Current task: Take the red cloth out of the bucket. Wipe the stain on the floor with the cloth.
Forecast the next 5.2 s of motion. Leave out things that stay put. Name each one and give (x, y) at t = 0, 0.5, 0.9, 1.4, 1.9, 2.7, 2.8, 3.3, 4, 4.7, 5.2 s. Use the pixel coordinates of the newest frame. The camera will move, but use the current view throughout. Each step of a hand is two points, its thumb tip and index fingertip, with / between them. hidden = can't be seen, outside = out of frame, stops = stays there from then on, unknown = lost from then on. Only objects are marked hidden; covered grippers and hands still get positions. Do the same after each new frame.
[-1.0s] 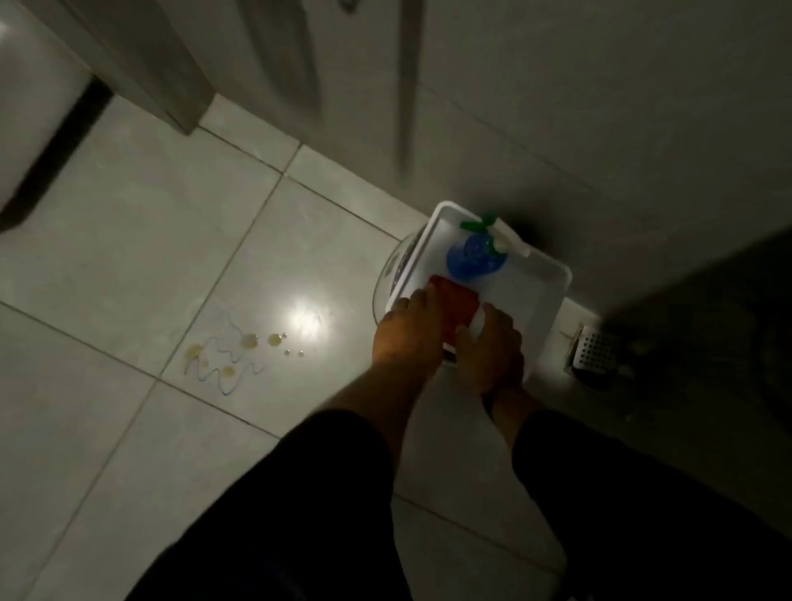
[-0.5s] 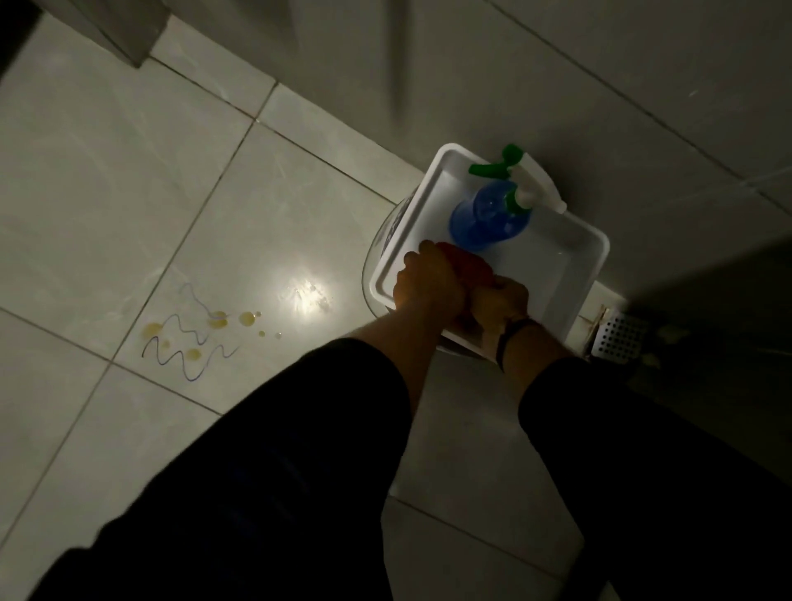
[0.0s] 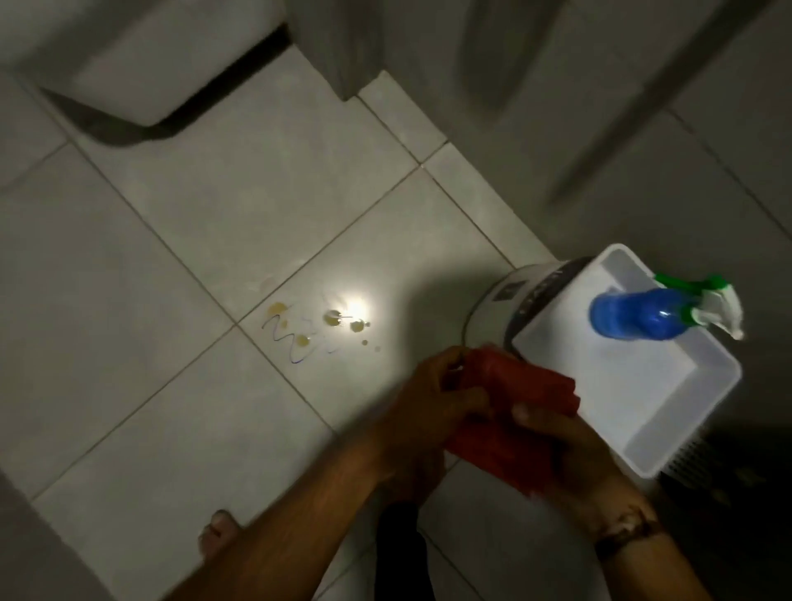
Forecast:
red folded cloth: (510, 415) (329, 328) (303, 283) (311, 323) (322, 326) (363, 386) (365, 411) (264, 352) (286, 282) (288, 361) (284, 394)
left hand: (488, 407)/(495, 375) (246, 368)/(223, 351) (237, 364)/(217, 342) stops
right hand: (496, 417)/(480, 370) (321, 311)/(320, 313) (284, 289)/(300, 259) (300, 333)/(310, 301) (306, 325)/(319, 296) (352, 394)/(370, 371) (350, 419)/(371, 399) (259, 371)/(258, 342) (278, 293)/(282, 262) (290, 364)/(287, 333) (284, 408)/(270, 380)

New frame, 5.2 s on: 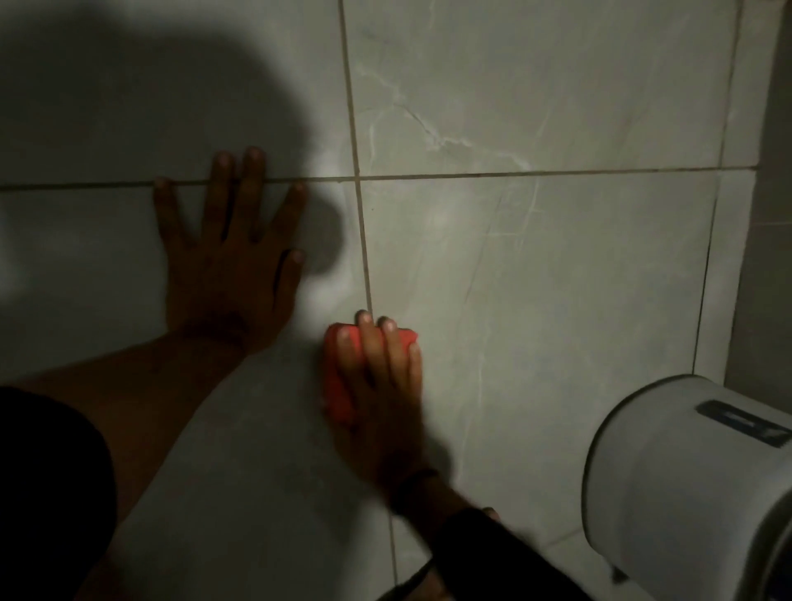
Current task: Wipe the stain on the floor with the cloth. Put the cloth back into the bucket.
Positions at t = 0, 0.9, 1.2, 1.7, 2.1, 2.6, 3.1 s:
red folded cloth: (364, 369) (402, 396) (422, 177) (397, 391) (516, 347) outside outside
left hand: (287, 251)/(282, 180) (290, 251)/(284, 180) (288, 251)/(283, 181) (291, 251)/(285, 182) (418, 313)/(394, 301) outside outside
right hand: (332, 383)/(346, 324) (366, 376)/(415, 344) (391, 197)/(420, 140) (353, 381)/(409, 345) (569, 328)/(510, 311) outside outside

